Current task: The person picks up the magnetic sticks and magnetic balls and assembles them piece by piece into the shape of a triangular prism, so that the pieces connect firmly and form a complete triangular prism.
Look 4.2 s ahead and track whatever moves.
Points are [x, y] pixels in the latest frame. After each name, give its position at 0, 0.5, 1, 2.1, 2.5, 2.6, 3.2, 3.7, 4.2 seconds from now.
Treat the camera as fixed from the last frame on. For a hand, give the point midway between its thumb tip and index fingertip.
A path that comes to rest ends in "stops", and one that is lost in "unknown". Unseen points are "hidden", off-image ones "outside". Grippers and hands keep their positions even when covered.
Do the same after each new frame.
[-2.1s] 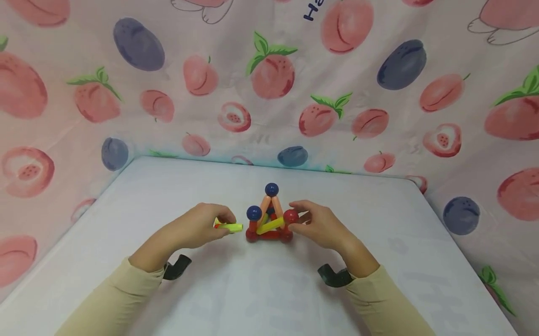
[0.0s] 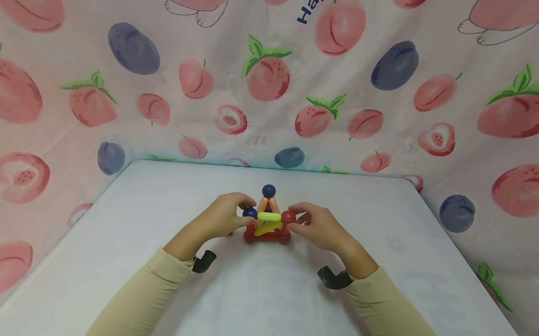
yellow-green magnetic stick: [269, 217] [268, 216] [259, 213] [255, 203] [256, 198] [257, 198] [261, 196] stops
red magnetic stick: [230, 234] [230, 234] [230, 234] [230, 234] [230, 234] [230, 234] [230, 234] [224, 229] [223, 244]
left hand: [258, 215] [257, 209] [250, 198] [256, 216] [245, 206] [245, 204] [235, 208] [226, 231] [227, 247]
right hand: [289, 218] [287, 221] [279, 225] [287, 204] [281, 218] stops

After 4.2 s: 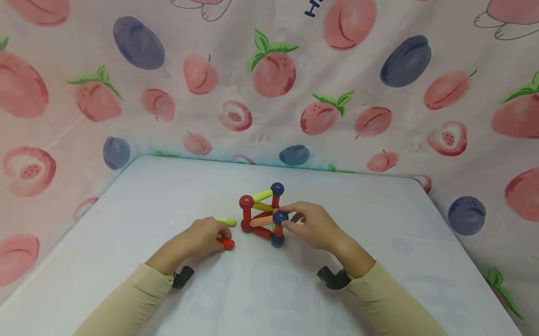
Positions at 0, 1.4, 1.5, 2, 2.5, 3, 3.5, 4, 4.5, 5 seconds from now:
yellow-green magnetic stick: [263, 195] [263, 195] [263, 195] [263, 195] [263, 195] [263, 195] [268, 199] [271, 201] [272, 203] [281, 201]
red magnetic stick: [225, 243] [258, 205] [259, 205] [263, 210] [263, 210] [264, 211] [261, 212] [258, 210] [259, 212] [265, 198]
left hand: [230, 245] [264, 207] [265, 208] [267, 210] [268, 211] [262, 203] [255, 195] [261, 206] [265, 219] [256, 206]
right hand: [281, 216] [282, 217] [282, 217] [282, 217] [282, 217] [282, 217] [276, 226] [289, 208] [289, 206] [290, 215]

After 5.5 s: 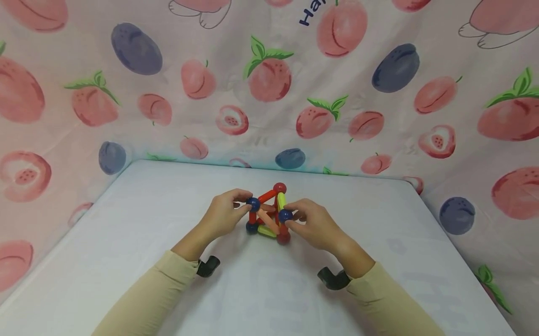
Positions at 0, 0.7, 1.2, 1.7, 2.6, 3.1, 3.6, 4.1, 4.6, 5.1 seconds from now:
yellow-green magnetic stick: [227, 226] [227, 226] [227, 226] [224, 225] [232, 218] [257, 212] [269, 211] stops
left hand: [254, 201] [249, 207] [230, 218] [223, 222] [234, 219] [258, 214] [270, 214] [270, 212] [265, 208] [267, 209]

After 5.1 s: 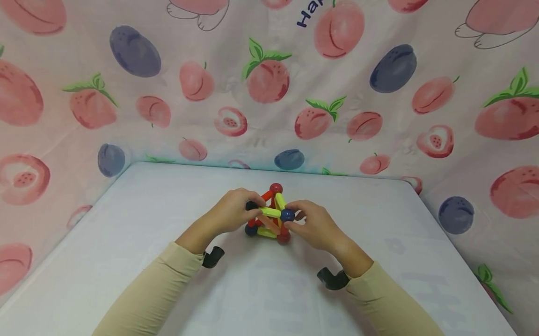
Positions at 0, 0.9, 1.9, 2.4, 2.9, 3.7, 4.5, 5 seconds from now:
left hand: [266, 210] [266, 210] [256, 204] [256, 204] [255, 207] [255, 213] stops

